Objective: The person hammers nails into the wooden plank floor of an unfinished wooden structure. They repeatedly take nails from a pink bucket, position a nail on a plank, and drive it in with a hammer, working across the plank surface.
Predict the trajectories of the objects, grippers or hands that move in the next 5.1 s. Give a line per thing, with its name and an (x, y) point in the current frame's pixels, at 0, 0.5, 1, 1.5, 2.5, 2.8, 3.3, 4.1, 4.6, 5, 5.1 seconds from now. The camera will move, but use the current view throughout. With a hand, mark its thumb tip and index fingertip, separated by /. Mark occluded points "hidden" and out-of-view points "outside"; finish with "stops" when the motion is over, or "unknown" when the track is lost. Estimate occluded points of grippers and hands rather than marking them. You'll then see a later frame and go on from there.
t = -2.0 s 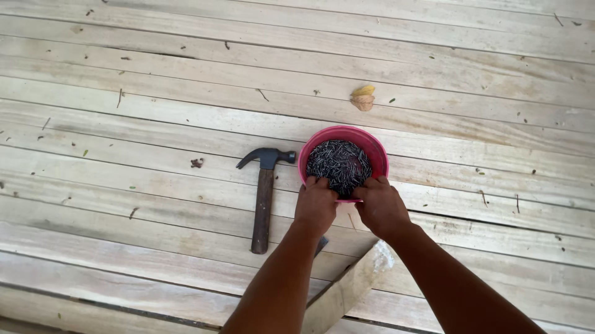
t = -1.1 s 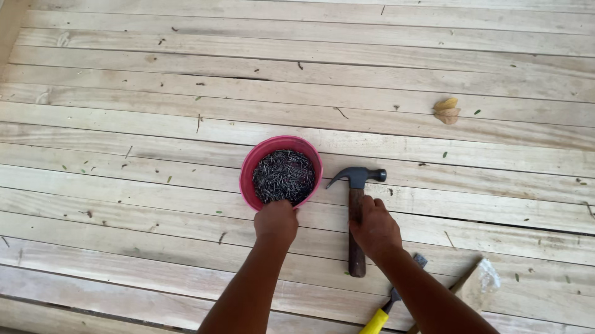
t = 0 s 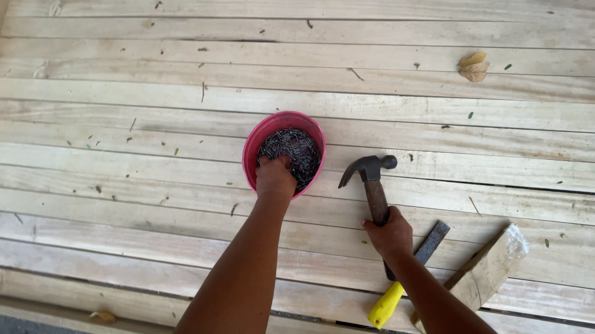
claw hammer: (377, 203) (385, 225) (414, 257) (396, 293) (384, 291) (382, 293) (371, 309) (364, 326) (367, 330) (366, 333) outside
yellow-handled chisel: (406, 277) (415, 282) (458, 306) stops
wood block with whitish end: (474, 278) (471, 282) (489, 287) stops
small metal nail: hidden hidden hidden hidden (297, 211) (294, 211) (314, 270) (329, 290) stops
left hand: (285, 175)/(289, 164) (294, 202)/(298, 191) (294, 215)/(297, 210) (299, 208)/(304, 202) (301, 209)/(303, 203) (295, 207)/(297, 202) (317, 265)/(322, 261) (331, 290)/(334, 290) stops
right hand: (364, 224)/(381, 220) (383, 249)/(392, 235) (407, 279)/(414, 264) (384, 307)/(384, 297) (366, 297)/(375, 296) (364, 301)/(372, 299) (355, 320)/(362, 318) outside/(361, 332) outside outside outside

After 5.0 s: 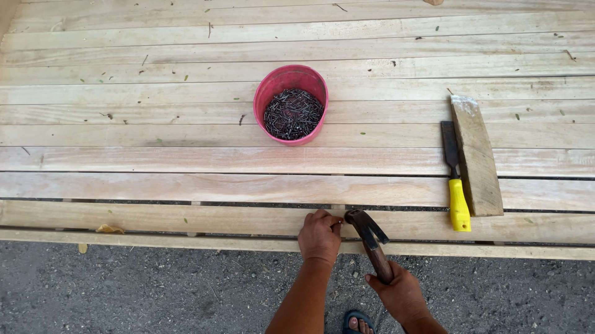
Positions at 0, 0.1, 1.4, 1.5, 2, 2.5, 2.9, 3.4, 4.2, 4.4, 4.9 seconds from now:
claw hammer: (377, 258) (377, 258) (371, 263) (374, 262) (378, 265) (385, 268) (379, 263) (372, 259) (370, 226) (369, 221) (364, 225)
left hand: (339, 225)/(339, 224) (339, 225)/(339, 224) (334, 225)/(335, 226) (336, 224)/(335, 224) (311, 232)/(313, 214) (318, 234)/(314, 215) (317, 234)/(315, 218) (319, 232)/(315, 215) (304, 153)/(302, 132) (296, 138)/(300, 133) (295, 138)/(294, 135)
right hand: (367, 277)/(378, 279) (367, 278)/(379, 279) (365, 282)/(374, 277) (364, 280)/(374, 278) (363, 279)/(371, 272) (365, 278)/(372, 274) (362, 274)/(370, 272) (366, 280)/(373, 277) (362, 245)/(367, 240) (363, 242)/(370, 239) (362, 247)/(368, 244)

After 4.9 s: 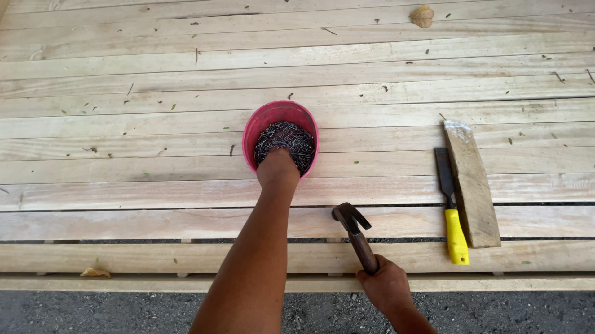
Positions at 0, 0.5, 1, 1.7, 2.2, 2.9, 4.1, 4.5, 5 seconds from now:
claw hammer: (362, 250) (363, 247) (367, 245) (374, 250) (375, 252) (378, 251) (368, 249) (377, 240) (371, 244)
small metal nail: hidden (285, 159) (284, 168) (330, 216) stops
left hand: (288, 163)/(288, 159) (282, 148)/(289, 144) (284, 159)/(287, 150) (331, 206)/(329, 205) (333, 211)/(331, 210) (335, 213)/(333, 212) (332, 211)/(331, 210) (316, 233)/(320, 213) (316, 235)/(320, 213)

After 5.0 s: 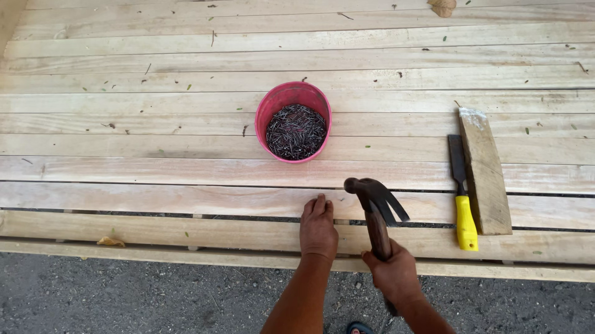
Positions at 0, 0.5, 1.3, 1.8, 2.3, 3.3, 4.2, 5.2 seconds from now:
claw hammer: (379, 234) (370, 237) (377, 241) (378, 228) (380, 215) (365, 203) (366, 192) (384, 214)
small metal nail: hidden hidden hidden hidden hidden hidden (295, 133) (339, 182)
left hand: (324, 223)/(328, 201) (326, 220)/(329, 203) (328, 218)/(333, 205) (330, 214)/(336, 205) (303, 150)/(305, 146) (295, 150)/(297, 134) (294, 130)/(294, 125) (344, 181)/(341, 179)
right hand: (362, 257)/(367, 252) (365, 260)/(370, 251) (370, 264)/(376, 259) (368, 249)/(376, 244) (374, 237)/(381, 232) (365, 225)/(369, 223) (360, 213)/(369, 213) (382, 236)/(386, 231)

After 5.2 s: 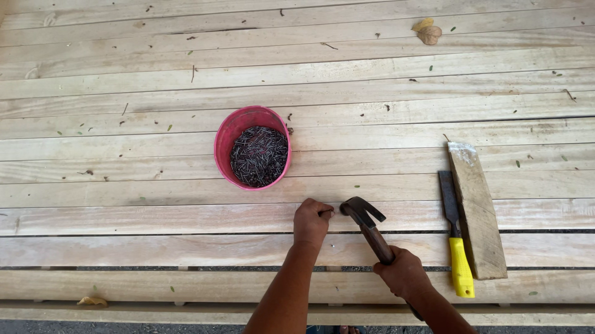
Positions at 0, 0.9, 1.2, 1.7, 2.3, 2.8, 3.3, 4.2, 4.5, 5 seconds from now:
left hand: (334, 211)/(332, 209) (336, 214)/(334, 213) (335, 214)/(334, 213) (335, 214)/(334, 215) (325, 219)/(315, 213) (323, 216)/(316, 210) (324, 216)/(317, 211) (331, 215)/(334, 208) (333, 214)/(333, 210) (333, 216)/(332, 214)
right hand: (375, 268)/(379, 261) (372, 269)/(379, 265) (373, 270)/(380, 266) (370, 270)/(377, 265) (372, 266)/(378, 265) (365, 264)/(373, 261) (363, 264)/(370, 261) (372, 272)/(377, 266) (372, 273)/(377, 267) (367, 270)/(374, 265)

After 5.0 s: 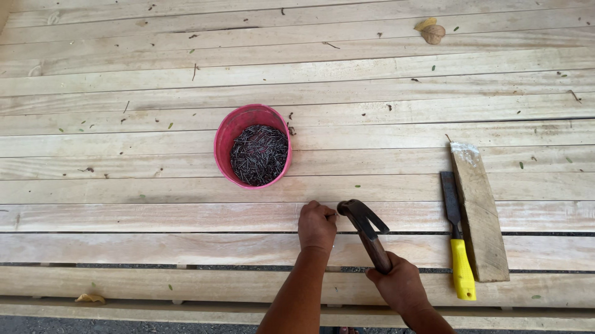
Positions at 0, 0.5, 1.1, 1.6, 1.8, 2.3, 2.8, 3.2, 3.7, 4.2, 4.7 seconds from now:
claw hammer: (374, 249) (372, 250) (379, 250) (365, 250) (370, 247) (368, 252) (367, 248) (370, 245) (376, 246) (379, 225) (380, 222)
left hand: (334, 216)/(333, 215) (319, 214)/(321, 209) (313, 211)/(317, 212) (315, 213)/(319, 212) (315, 214)/(319, 213) (316, 213)/(319, 213) (314, 213)/(318, 213) (314, 211)/(319, 212) (316, 211)/(320, 212) (316, 187)/(316, 187) (278, 169)/(278, 161)
right hand: (368, 271)/(375, 266) (369, 273)/(376, 269) (363, 270)/(370, 270) (358, 274)/(364, 275) (358, 272)/(362, 275) (359, 277)/(364, 277) (363, 276)/(368, 275) (363, 271)/(368, 269) (361, 272)/(367, 271) (371, 247)/(376, 246) (374, 242)/(378, 240)

